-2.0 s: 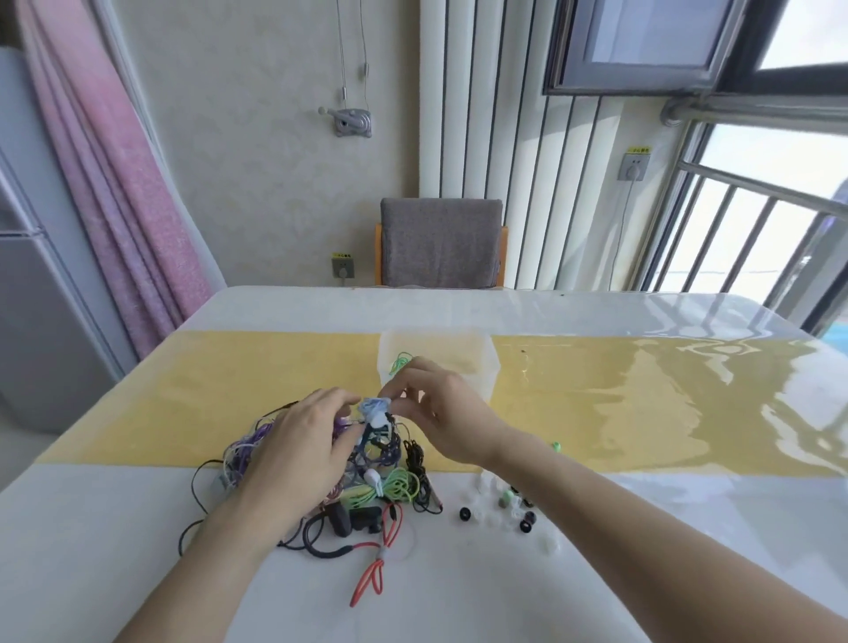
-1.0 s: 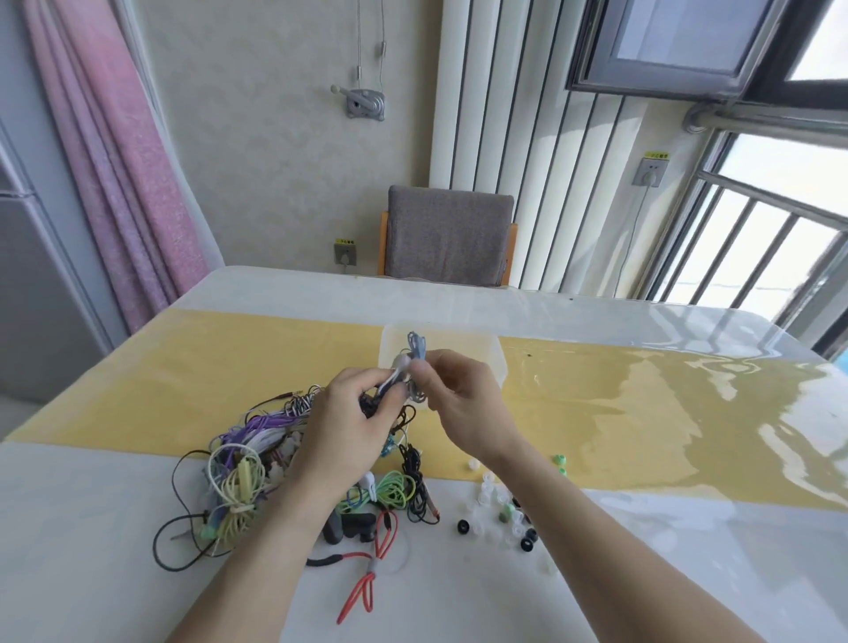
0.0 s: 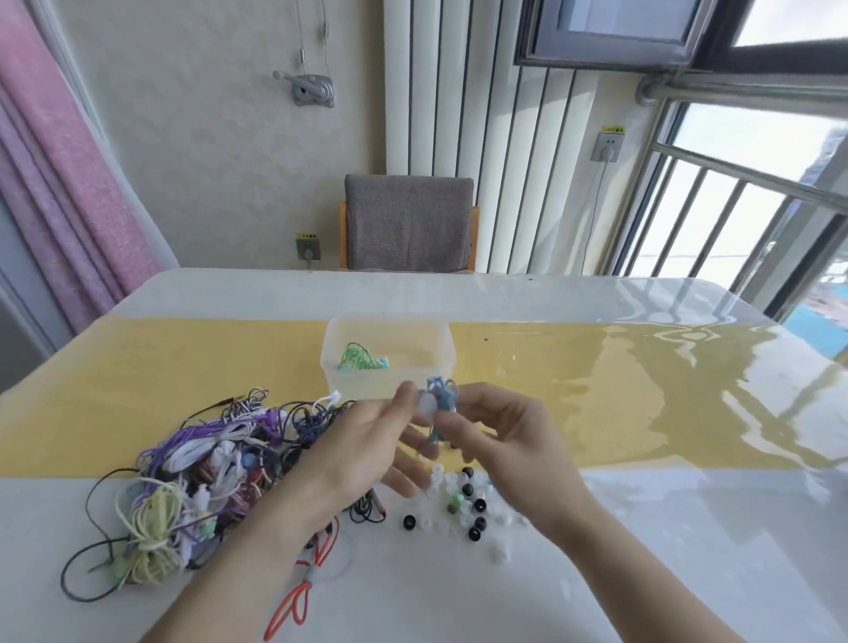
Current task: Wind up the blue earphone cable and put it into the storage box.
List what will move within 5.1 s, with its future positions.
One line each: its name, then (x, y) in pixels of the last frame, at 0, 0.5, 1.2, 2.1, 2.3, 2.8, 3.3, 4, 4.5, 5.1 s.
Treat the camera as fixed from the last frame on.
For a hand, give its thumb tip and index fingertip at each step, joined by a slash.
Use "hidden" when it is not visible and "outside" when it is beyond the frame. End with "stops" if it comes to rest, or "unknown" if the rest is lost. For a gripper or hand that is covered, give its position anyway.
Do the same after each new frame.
light blue earphones: (439, 402) (409, 453) (441, 486) (413, 505) (413, 506) (435, 500) (438, 483) (441, 487) (445, 509) (442, 516)
white silicone ear tip: hidden hidden hidden hidden hidden hidden (445, 430) (448, 439) (456, 452) (455, 463)
left hand: (414, 382)/(443, 421) (395, 395)/(426, 423) (436, 438)/(461, 454) (418, 452)/(434, 459) (421, 451)/(439, 461) (430, 435)/(440, 437) (433, 435)/(433, 437) (434, 439)/(431, 443) (437, 450)/(434, 459) (437, 461)/(439, 464)
right hand: (438, 414)/(428, 409) (423, 494)/(415, 452) (486, 449)/(482, 456) (471, 461)/(461, 463) (475, 468)/(473, 474) (474, 434)/(479, 427) (453, 450)/(446, 433) (455, 453)/(449, 441) (462, 457)/(450, 450) (459, 470)/(456, 462)

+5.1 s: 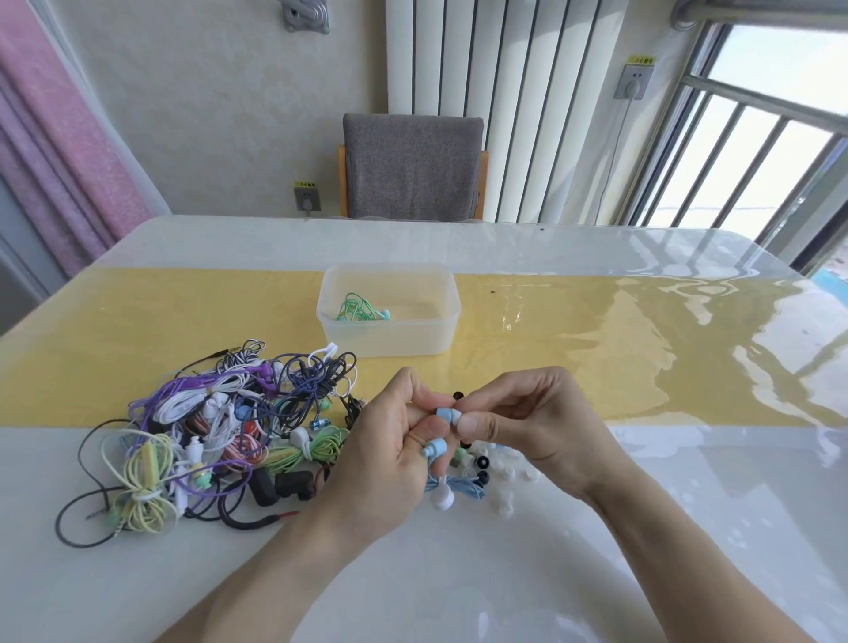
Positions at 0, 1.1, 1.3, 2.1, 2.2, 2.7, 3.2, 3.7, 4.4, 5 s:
light blue earphones: (443, 471) (435, 476) (434, 477) (436, 486) (439, 485) (439, 456) (437, 460) (452, 456) (417, 445) (425, 473)
white silicone ear tip: (457, 418) (450, 409) (448, 409) (454, 422) (455, 420) (438, 400) (438, 406) (450, 398) (415, 383) (434, 414)
left hand: (438, 415)/(440, 418) (437, 406)/(442, 413) (438, 409)/(439, 416) (441, 421)/(439, 423) (440, 420)/(439, 423) (421, 402)/(430, 401) (427, 403)/(429, 407) (434, 396)/(443, 396) (417, 378)/(425, 386) (432, 406)/(460, 426)
right hand: (461, 425)/(458, 417) (445, 418)/(447, 408) (448, 419)/(442, 402) (458, 420)/(454, 417) (459, 424)/(461, 422) (447, 398)/(442, 408) (443, 414)/(436, 401) (451, 407)/(444, 392) (494, 373)/(491, 375) (491, 435)/(488, 443)

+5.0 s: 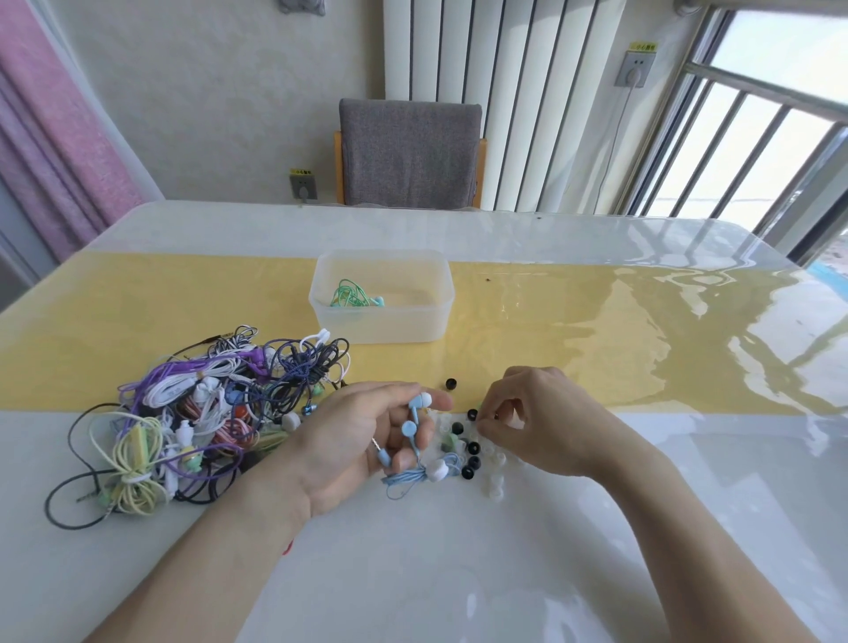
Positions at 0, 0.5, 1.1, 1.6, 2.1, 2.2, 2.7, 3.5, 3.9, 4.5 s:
light blue earphones: (416, 457) (427, 447) (429, 417) (427, 429) (421, 418) (422, 411) (415, 431) (414, 448) (417, 464) (423, 423)
white silicone ear tip: (425, 399) (426, 385) (405, 356) hidden hidden hidden hidden (391, 406) (394, 414) (381, 387)
white silicone ear tip: hidden hidden (469, 407) (462, 383) (452, 376) (457, 372) (450, 383) (448, 413) (448, 421) (443, 378)
left hand: (424, 390)/(452, 411) (439, 423)/(456, 393) (432, 399)/(436, 355) (440, 382)/(428, 373) (428, 367)/(437, 366) (412, 363)/(433, 362) (444, 397)/(437, 377) (440, 412)/(439, 405) (445, 418)/(438, 423) (436, 380)/(431, 373)
right hand: (483, 420)/(480, 429) (488, 407)/(485, 402) (464, 409)/(475, 396) (457, 395)/(454, 385) (456, 386)/(447, 373) (463, 380)/(450, 370) (459, 386)/(451, 382) (454, 423)/(448, 421) (452, 427)/(449, 418) (452, 385)/(446, 373)

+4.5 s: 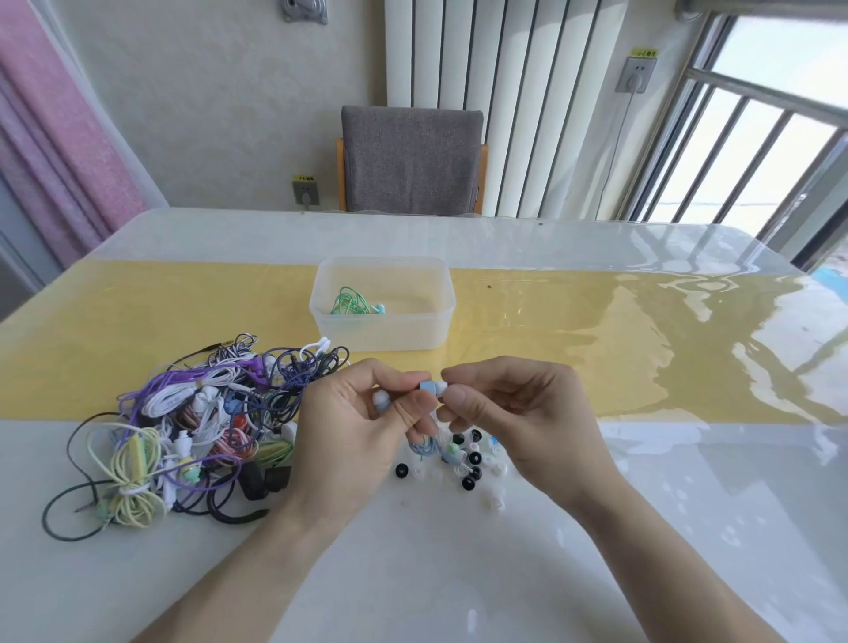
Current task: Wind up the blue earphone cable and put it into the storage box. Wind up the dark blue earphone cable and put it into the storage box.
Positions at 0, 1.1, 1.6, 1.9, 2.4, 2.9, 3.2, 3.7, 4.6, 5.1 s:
light blue earphones: (423, 435) (421, 409) (421, 396) (423, 400) (427, 437) (430, 458) (436, 402) (431, 368) (391, 322) (376, 304)
dark blue earphones: (303, 371) (303, 371) (303, 371) (303, 371) (303, 371) (303, 371) (303, 371) (303, 371) (298, 353) (304, 312)
white silicone ear tip: (380, 398) hidden hidden hidden (384, 408) (393, 420) hidden hidden hidden hidden
white silicone ear tip: (443, 388) (450, 398) (452, 397) (453, 395) (452, 394) (452, 420) (419, 359) hidden hidden hidden
left hand: (436, 391)/(431, 383) (432, 395)/(435, 393) (431, 389)/(434, 398) (430, 389)/(435, 397) (440, 395)/(440, 389) (460, 413)/(450, 410) (426, 369)/(434, 348) (376, 344)/(373, 343) (303, 352)/(297, 333) (265, 297)/(287, 288)
right hand: (452, 395)/(446, 384) (462, 407)/(447, 401) (454, 393)/(449, 403) (463, 406)/(446, 400) (468, 391)/(451, 387) (456, 432)/(456, 418) (437, 435)/(440, 352) (442, 355)/(437, 354) (345, 334)/(320, 319) (329, 337)/(328, 323)

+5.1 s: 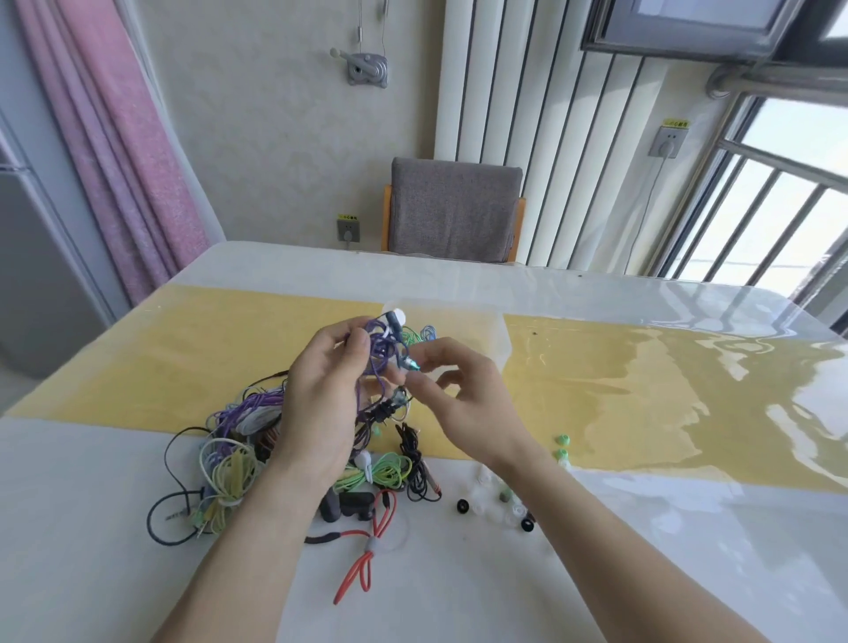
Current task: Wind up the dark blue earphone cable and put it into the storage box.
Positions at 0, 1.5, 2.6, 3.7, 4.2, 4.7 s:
dark blue earphones: (384, 349) (491, 484) (484, 493) (474, 502) (478, 499) (490, 492)
blue silicone ear tip: (570, 483) (570, 483) (570, 483) hidden (558, 447) (543, 436)
left hand: (360, 335)/(378, 328) (526, 443)/(503, 429) (532, 456)/(528, 449) (506, 445)/(524, 476) (518, 452)/(513, 453) (525, 447)/(519, 436)
right hand: (406, 374)/(405, 361) (546, 447)/(530, 432) (541, 449)/(545, 451) (555, 477)/(560, 490) (564, 442)/(570, 454) (549, 455)/(542, 436)

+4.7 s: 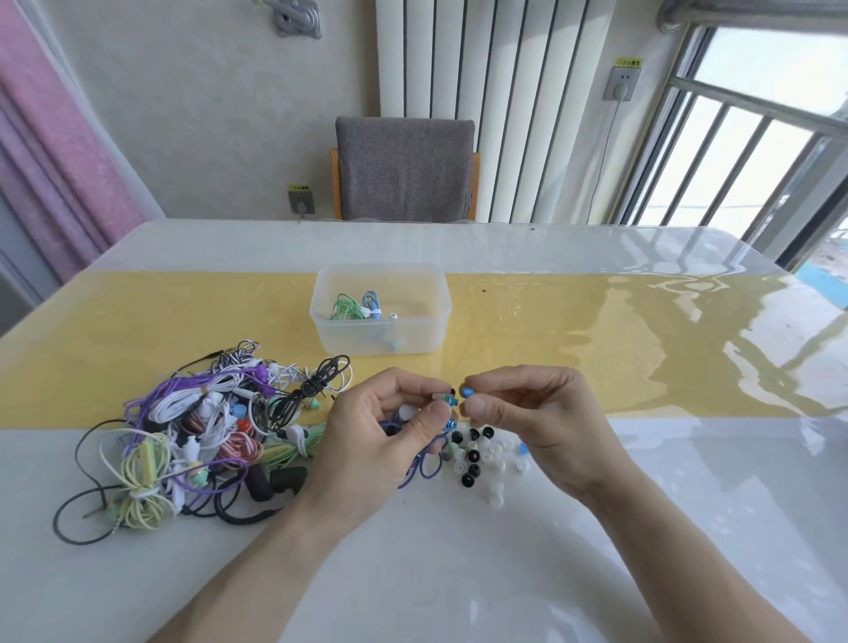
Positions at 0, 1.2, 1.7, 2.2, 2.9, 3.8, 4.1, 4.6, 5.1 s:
dark blue earphones: (420, 453) (422, 460) (421, 466) (399, 436) (399, 437) (411, 456) (411, 453) (417, 458) (416, 461)
blue silicone ear tip: (466, 391) (457, 416) (456, 422) (457, 416) (460, 416) (459, 422) (455, 423) (460, 424) (447, 413)
left hand: (447, 405)/(446, 394) (447, 425)/(443, 412) (450, 430)/(452, 422) (450, 421)/(445, 413) (451, 422)/(447, 409) (452, 429)/(454, 411) (453, 428)/(449, 416) (448, 425)/(451, 410) (446, 406)/(453, 396)
right hand: (471, 410)/(466, 392) (461, 418)/(452, 413) (463, 424)/(455, 420) (463, 413)/(449, 418) (466, 420)/(451, 417) (471, 436)/(457, 422) (467, 433)/(454, 420) (467, 434)/(455, 422) (451, 419)/(443, 409)

